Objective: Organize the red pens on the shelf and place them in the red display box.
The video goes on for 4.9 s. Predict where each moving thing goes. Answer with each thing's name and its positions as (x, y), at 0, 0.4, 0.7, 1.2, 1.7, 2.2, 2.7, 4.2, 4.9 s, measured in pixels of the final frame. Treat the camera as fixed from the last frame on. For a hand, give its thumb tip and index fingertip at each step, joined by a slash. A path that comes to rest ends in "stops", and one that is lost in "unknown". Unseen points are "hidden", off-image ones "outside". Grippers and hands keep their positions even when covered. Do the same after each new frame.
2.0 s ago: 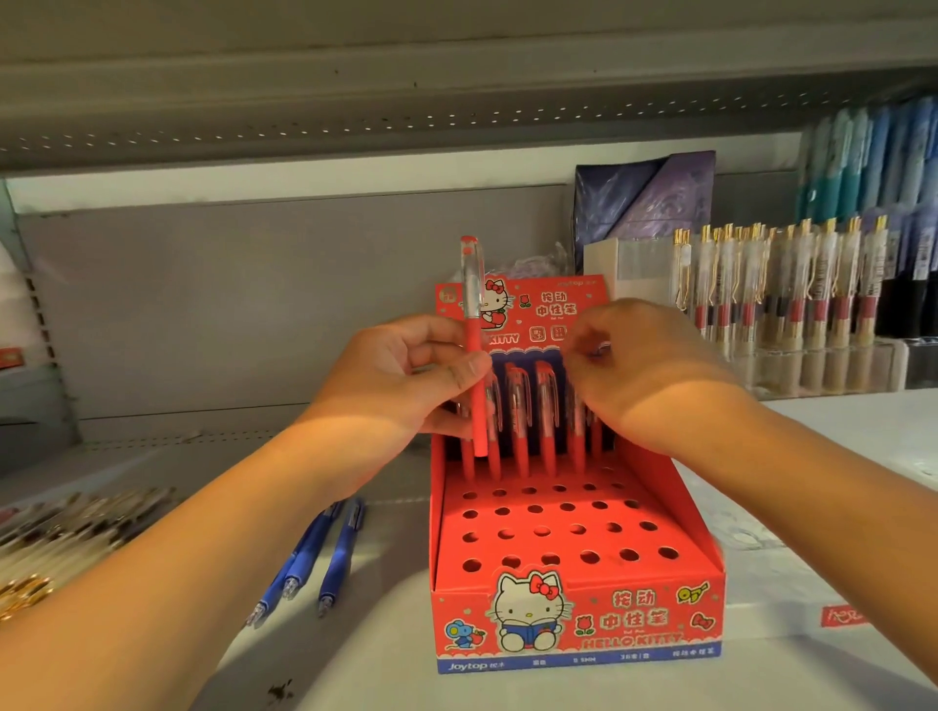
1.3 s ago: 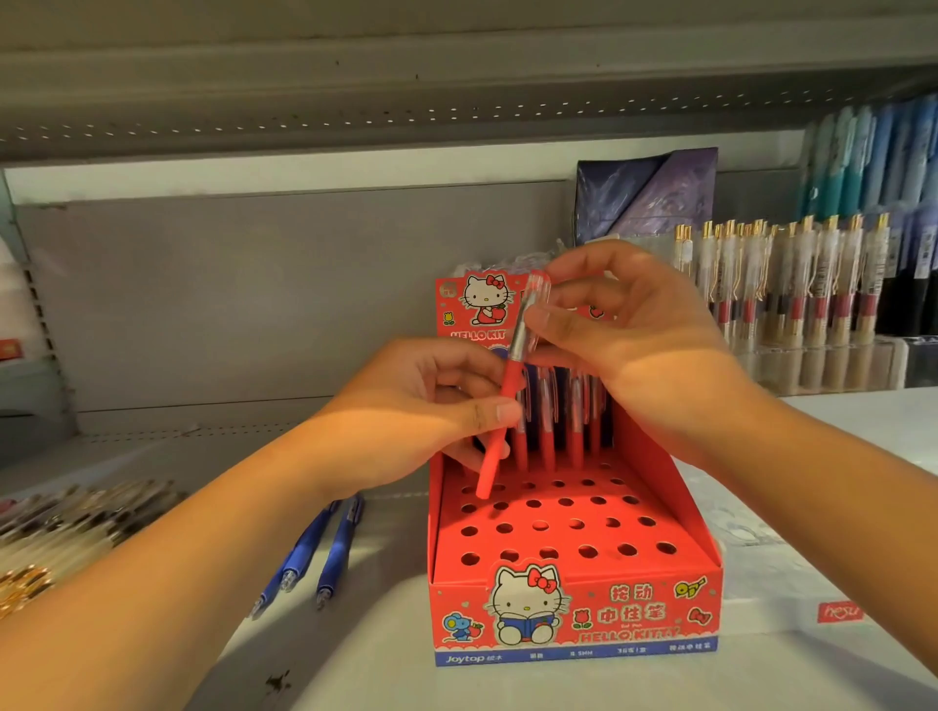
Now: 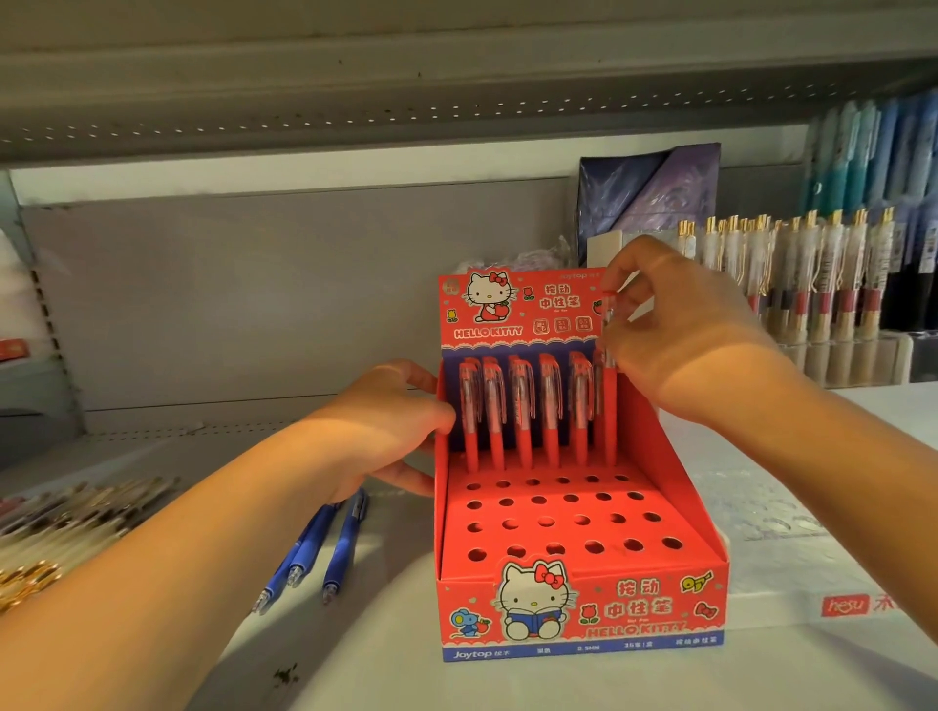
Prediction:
red pen with clear cap: (610, 381) (608, 391) (611, 402) (605, 417) stops
left hand: (442, 423)/(455, 394) (442, 424)/(455, 397) (442, 424)/(454, 397) (460, 419)/(456, 395) (292, 447)/(310, 417) outside outside outside outside
right hand: (611, 322)/(595, 292) (613, 341)/(592, 313) (613, 346)/(606, 327) (581, 354)/(564, 333) (457, 441)/(428, 413) outside outside outside outside

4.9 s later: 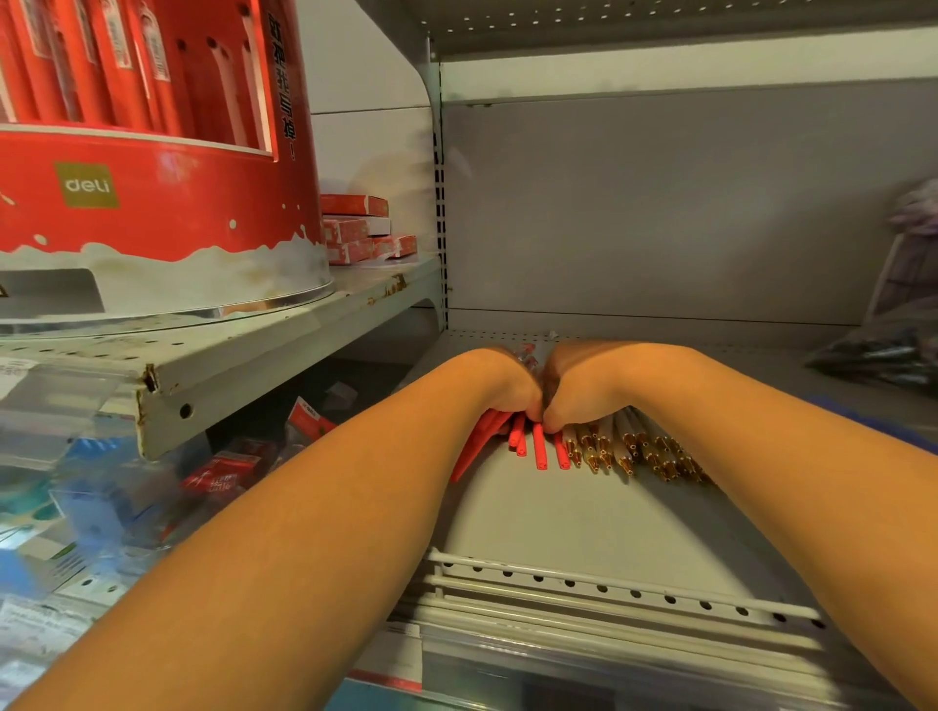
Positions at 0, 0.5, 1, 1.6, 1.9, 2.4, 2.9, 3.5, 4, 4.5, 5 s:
bunch of red pens: (494, 425) (483, 418) (482, 394) (512, 348) (802, 316) outside outside outside outside outside outside
red pen with clear cap: hidden (552, 445) (589, 388) (755, 347) outside outside outside outside outside stops
left hand: (533, 417)/(520, 427) (497, 420)/(488, 420) (502, 398)/(499, 399) (554, 332)/(542, 332) (825, 294)/(818, 293) outside outside outside outside outside outside
right hand: (541, 427)/(554, 420) (521, 419)/(541, 425) (561, 363)/(586, 386) (719, 341)/(698, 346) outside outside outside outside outside outside outside

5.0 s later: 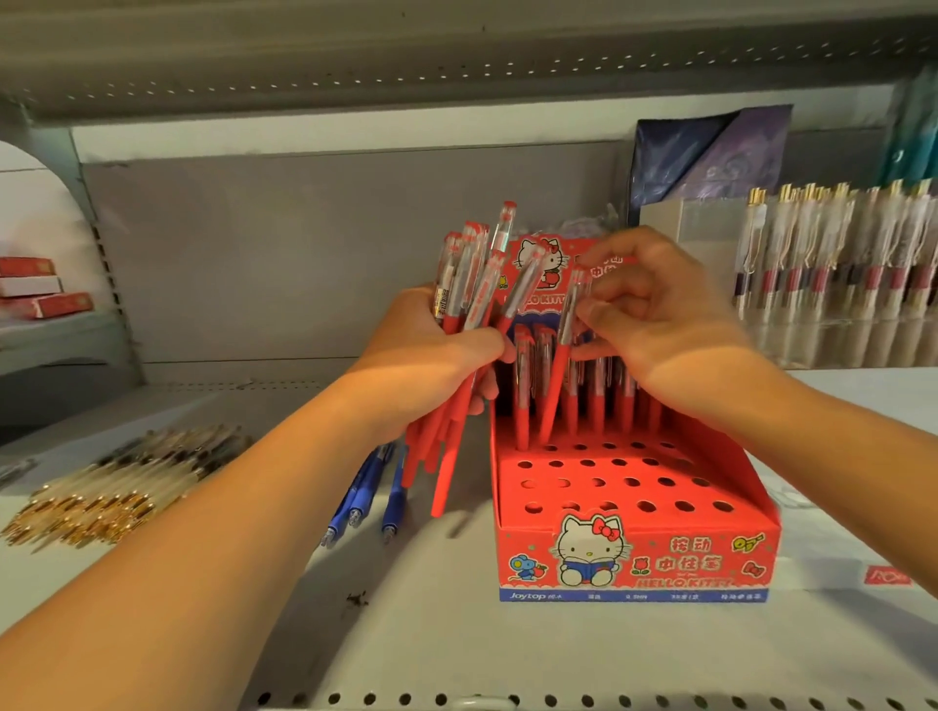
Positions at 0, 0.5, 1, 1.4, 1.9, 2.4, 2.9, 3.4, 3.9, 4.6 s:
bunch of red pens: (463, 355) (465, 355) (477, 371) (471, 366) (466, 357) (471, 365) (481, 390) (476, 388) stops
red pen with clear cap: (561, 358) (549, 387) stops
red pen with clear cap: (501, 331) (504, 331) (532, 349) (543, 342) (588, 358) (575, 385) (585, 389) stops
red pen with clear cap: hidden hidden hidden hidden hidden hidden (529, 337) (566, 314) (611, 359) (612, 357)
left hand: (501, 347)/(507, 347) (496, 342)/(515, 347) (523, 362)/(548, 371) (521, 344)/(533, 348) (507, 340)/(518, 330) (512, 344)/(526, 362) (541, 381)/(527, 396) (566, 372)/(533, 385) (551, 368)/(521, 374) (552, 365)/(522, 372)
right hand: (575, 305)/(581, 264) (560, 355)/(550, 324) (561, 288)/(559, 278) (578, 287)/(586, 250) (592, 289)/(584, 256) (582, 343)/(565, 322) (567, 287)/(568, 251) (612, 252)/(614, 233) (598, 285)/(592, 268) (612, 286)/(605, 263)

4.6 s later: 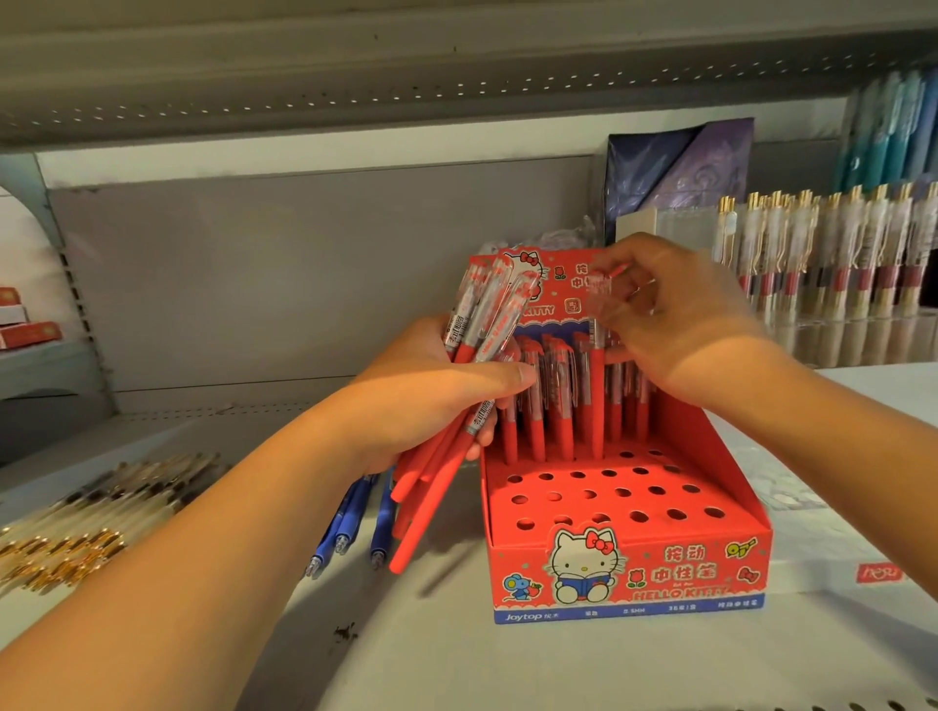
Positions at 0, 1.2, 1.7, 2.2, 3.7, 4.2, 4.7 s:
bunch of red pens: (457, 399) (481, 389) (492, 384) (475, 377) (468, 370) (487, 380) (481, 376)
red pen with clear cap: (596, 367) hidden hidden (606, 393) stops
red pen with clear cap: hidden (495, 447) (503, 434) (537, 358) (626, 390) (635, 388) (635, 388)
red pen with clear cap: hidden hidden hidden hidden hidden (526, 388) (550, 370)
left hand: (537, 378)/(508, 386) (558, 328)/(549, 337) (583, 331)/(572, 352) (558, 303)/(527, 352) (530, 294)/(524, 313) (572, 320)/(568, 335) (563, 306)/(556, 335)
right hand: (592, 296)/(585, 274) (555, 353)/(543, 302) (550, 388)/(566, 339) (602, 309)/(599, 280) (615, 329)/(618, 345) (567, 345)/(557, 272) (613, 283)/(597, 267)

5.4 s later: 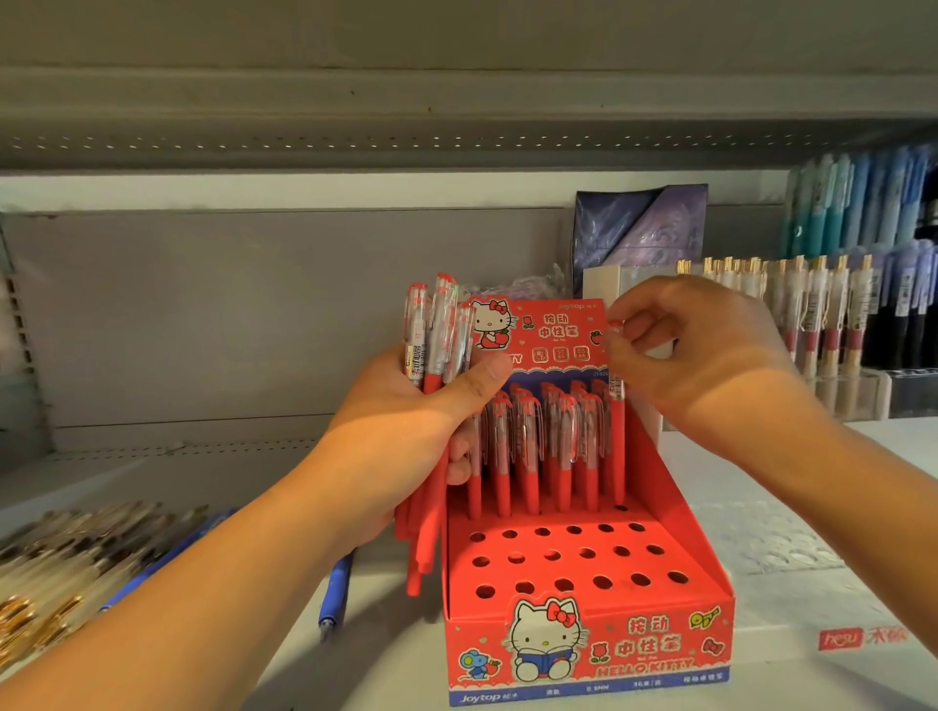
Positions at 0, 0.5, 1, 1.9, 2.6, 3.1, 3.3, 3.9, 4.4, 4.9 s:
bunch of red pens: (431, 428) (432, 429) (444, 440) (419, 427) (414, 415) (418, 421) (433, 433) (443, 444) (423, 421) (426, 421)
red pen with clear cap: (617, 418) (616, 446) (620, 481) stops
red pen with clear cap: hidden hidden hidden (512, 444) (515, 461) (475, 496) stops
red pen with clear cap: hidden hidden hidden hidden hidden hidden hidden (489, 452) (583, 391) (531, 448)
left hand: (515, 369)/(490, 393) (515, 365)/(493, 394) (538, 397)/(523, 402) (476, 335)/(459, 381) (463, 331)/(455, 364) (472, 332)/(475, 386) (497, 349)/(500, 411) (531, 360)/(546, 415) (487, 336)/(480, 366) (492, 332)/(489, 390)
right hand: (605, 338)/(599, 328) (599, 376)/(613, 379) (535, 391)/(517, 335) (552, 351)/(565, 320) (500, 416)/(555, 365) (497, 472)/(467, 416) (513, 422)/(499, 367) (542, 387)/(527, 347) (600, 300)/(617, 286) (536, 383)/(558, 352)

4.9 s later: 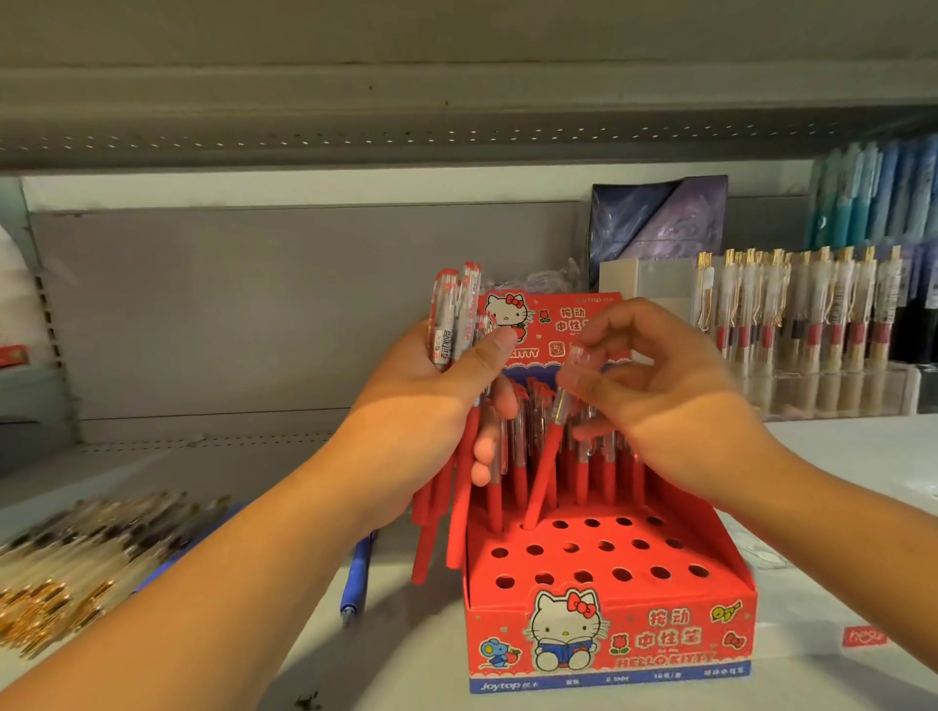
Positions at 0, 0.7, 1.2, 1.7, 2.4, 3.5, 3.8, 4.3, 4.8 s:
bunch of red pens: (447, 413) (460, 430) (469, 444) (456, 418) (457, 410) (469, 417) (475, 423) (467, 413) (461, 407)
red pen with clear cap: (553, 440) (529, 486) stops
red pen with clear cap: hidden hidden (489, 481) (573, 422) (570, 435) (560, 477) stops
red pen with clear cap: hidden hidden hidden (452, 503) (469, 480) (483, 491) (479, 493) (531, 418) (616, 426)
left hand: (513, 325)/(510, 383) (546, 349)/(548, 383) (554, 365)/(543, 425) (516, 332)/(504, 381) (502, 372)/(516, 348) (545, 355)/(562, 372) (558, 368)/(579, 398) (525, 340)/(532, 374) (520, 337)/(504, 368)
right hand: (554, 377)/(577, 345) (536, 395)/(527, 338) (553, 402)/(547, 364) (614, 326)/(599, 293) (580, 351)/(576, 331) (556, 386)/(536, 357) (544, 396)/(534, 366) (593, 326)/(583, 304) (626, 342)/(599, 330)

